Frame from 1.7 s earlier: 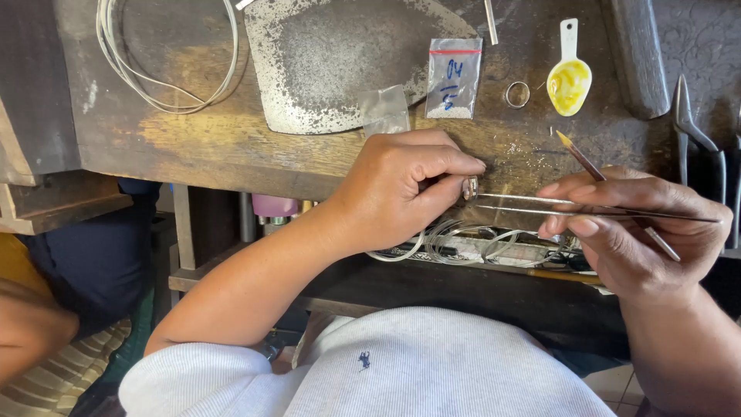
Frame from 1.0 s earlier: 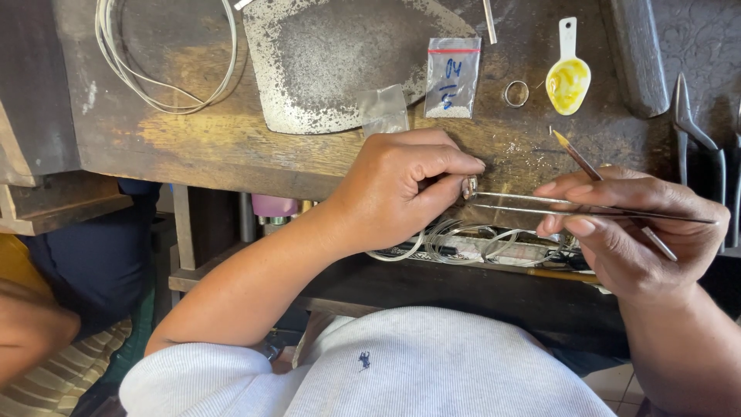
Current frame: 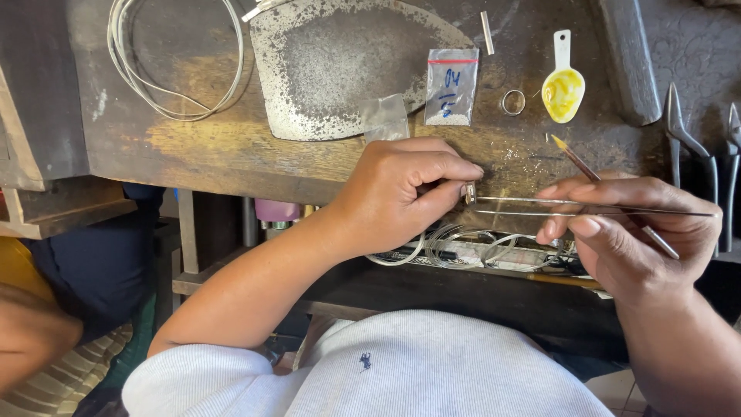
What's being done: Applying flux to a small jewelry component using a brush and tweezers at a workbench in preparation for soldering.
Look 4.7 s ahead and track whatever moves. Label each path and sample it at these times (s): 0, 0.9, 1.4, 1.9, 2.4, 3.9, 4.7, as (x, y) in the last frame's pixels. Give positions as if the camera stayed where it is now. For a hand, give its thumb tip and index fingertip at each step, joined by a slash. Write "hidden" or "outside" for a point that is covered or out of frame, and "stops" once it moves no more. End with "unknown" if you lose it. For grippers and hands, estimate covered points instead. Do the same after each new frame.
small silver ring piece: (469, 192) (470, 193) (483, 165) (446, 149) (443, 145) (472, 162) (477, 158)
long metal tweezers: (593, 208) (590, 210) (645, 185) (637, 181) (632, 176) (653, 174) (657, 163)
thin flux brush with yellow tip: (616, 197) (610, 198) (661, 177) (657, 177) (653, 172) (665, 171) (675, 154)
left hand: (462, 179)/(481, 175) (462, 177)/(481, 176) (471, 176)/(475, 162) (435, 165)/(443, 144) (433, 162)/(441, 138) (471, 178)/(470, 175) (465, 165)/(466, 162)
right hand: (579, 233)/(581, 197) (570, 232)/(571, 198) (626, 196)/(620, 168) (620, 195)/(610, 170) (616, 188)/(604, 167) (642, 190)/(616, 164) (623, 149)/(634, 146)

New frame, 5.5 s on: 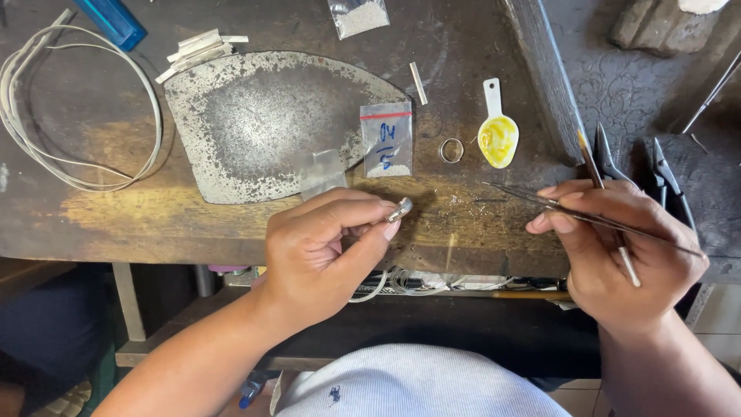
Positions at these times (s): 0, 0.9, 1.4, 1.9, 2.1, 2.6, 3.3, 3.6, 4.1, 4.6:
small silver ring piece: (401, 210) (410, 224) (413, 224) (411, 224) (410, 225) (411, 228) (414, 229) (419, 237) (419, 244) (418, 244)
long metal tweezers: (594, 219) (592, 198) (597, 192) (522, 261) (548, 257) (594, 208) (591, 211) (569, 227) (537, 226) (534, 227)
thin flux brush with yellow tip: (608, 208) (603, 190) (606, 189) (542, 256) (563, 240) (599, 197) (600, 199) (577, 220) (544, 223) (542, 224)
left hand: (390, 220)/(390, 215) (398, 229)/(399, 224) (400, 227)/(400, 222) (398, 229)/(399, 224) (398, 230)/(398, 222) (398, 231)/(398, 223) (401, 231)/(404, 223) (407, 233)/(411, 229) (412, 242)/(418, 233) (410, 240)/(416, 232)
right hand: (552, 211)/(568, 202) (553, 194)/(566, 189) (559, 182)/(556, 183) (513, 247)/(509, 243) (527, 235)/(523, 240) (546, 205)/(559, 199) (549, 206)/(560, 199) (545, 244)/(539, 216) (511, 237)/(501, 225) (509, 241)/(501, 225)

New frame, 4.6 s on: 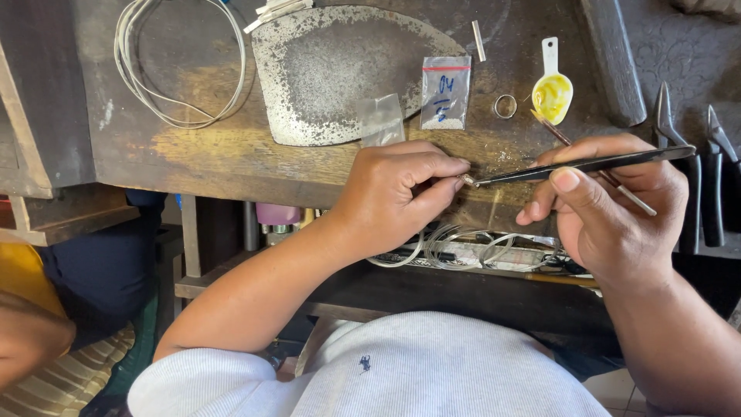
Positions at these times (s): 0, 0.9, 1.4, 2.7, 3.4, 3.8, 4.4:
small silver ring piece: (469, 181) (469, 182) (468, 184) (468, 179) (467, 173) (467, 172) (456, 161)
long metal tweezers: (585, 166) (585, 167) (602, 168) (603, 185) (600, 212) (604, 209) (549, 224)
thin flux brush with yellow tip: (593, 162) (594, 163) (614, 164) (611, 174) (616, 195) (621, 193) (561, 210)
left hand: (462, 177)/(468, 169) (463, 177)/(469, 169) (457, 188)/(469, 172) (460, 184)/(469, 171) (458, 179)/(463, 167) (458, 179)/(463, 167) (447, 174)/(452, 158)
right hand: (559, 176)/(551, 168) (560, 177)/(550, 168) (594, 177)/(579, 167) (575, 194)/(582, 171) (562, 202)/(580, 197) (567, 204)/(586, 192) (519, 215)/(526, 208)

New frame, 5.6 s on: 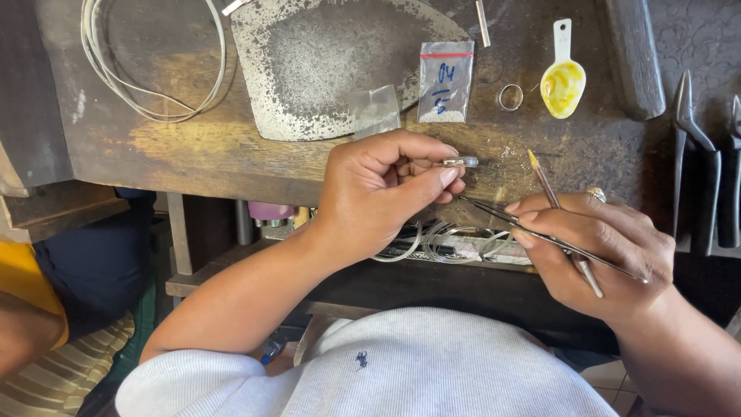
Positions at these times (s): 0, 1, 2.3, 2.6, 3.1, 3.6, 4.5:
small silver ring piece: (462, 162) (465, 180) (461, 174) (461, 175) (467, 179) (457, 169) (466, 181)
long metal tweezers: (553, 239) (586, 207) (586, 184) (585, 184) (637, 190) (625, 160) (568, 278)
thin flux brush with yellow tip: (565, 222) (592, 191) (596, 175) (595, 174) (661, 178) (633, 153) (596, 262)
left hand: (451, 175)/(455, 160) (457, 185)/(464, 174) (451, 182)/(459, 168) (451, 182)/(458, 168) (462, 188)/(466, 172) (452, 178)/(458, 160) (457, 184)/(461, 173)
right hand: (526, 224)/(531, 221) (546, 192)/(551, 202) (548, 182)/(555, 169) (545, 182)/(553, 169) (613, 206)/(622, 175) (599, 170)/(590, 153) (553, 257)/(554, 262)

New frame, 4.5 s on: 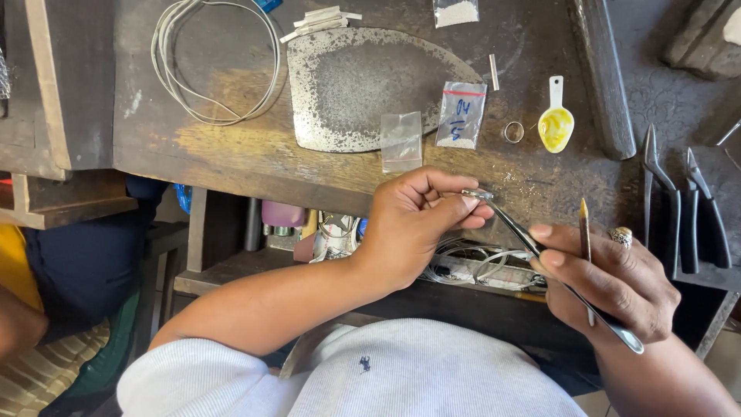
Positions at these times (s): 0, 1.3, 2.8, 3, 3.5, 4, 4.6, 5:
long metal tweezers: (564, 275) (590, 240) (593, 210) (592, 211) (592, 211) (600, 215) (595, 218) (595, 218)
thin flux brush with yellow tip: (587, 261) (624, 230) (601, 198) (600, 198) (600, 198) (612, 203) (604, 206) (604, 206)
right hand: (552, 257)/(553, 261) (577, 235)/(592, 227) (573, 221)/(578, 201) (571, 222)/(578, 203) (570, 222)/(577, 203) (583, 228)/(586, 204) (573, 231)/(581, 209) (572, 233)/(577, 213)

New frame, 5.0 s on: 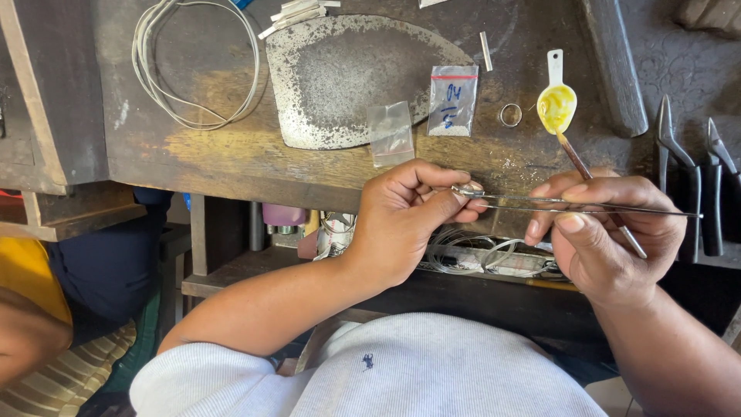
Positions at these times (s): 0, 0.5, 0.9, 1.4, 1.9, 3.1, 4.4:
long metal tweezers: (592, 207) (592, 207) (593, 207) (593, 209) (595, 208) (593, 206) (543, 240)
thin flux brush with yellow tip: (601, 193) (601, 193) (602, 193) (602, 195) (606, 194) (600, 194) (548, 220)
right hand: (567, 224)/(573, 202) (570, 224)/(576, 199) (569, 223)/(577, 201) (569, 225)/(577, 204) (567, 221)/(578, 200) (574, 219)/(574, 196) (503, 226)/(516, 222)

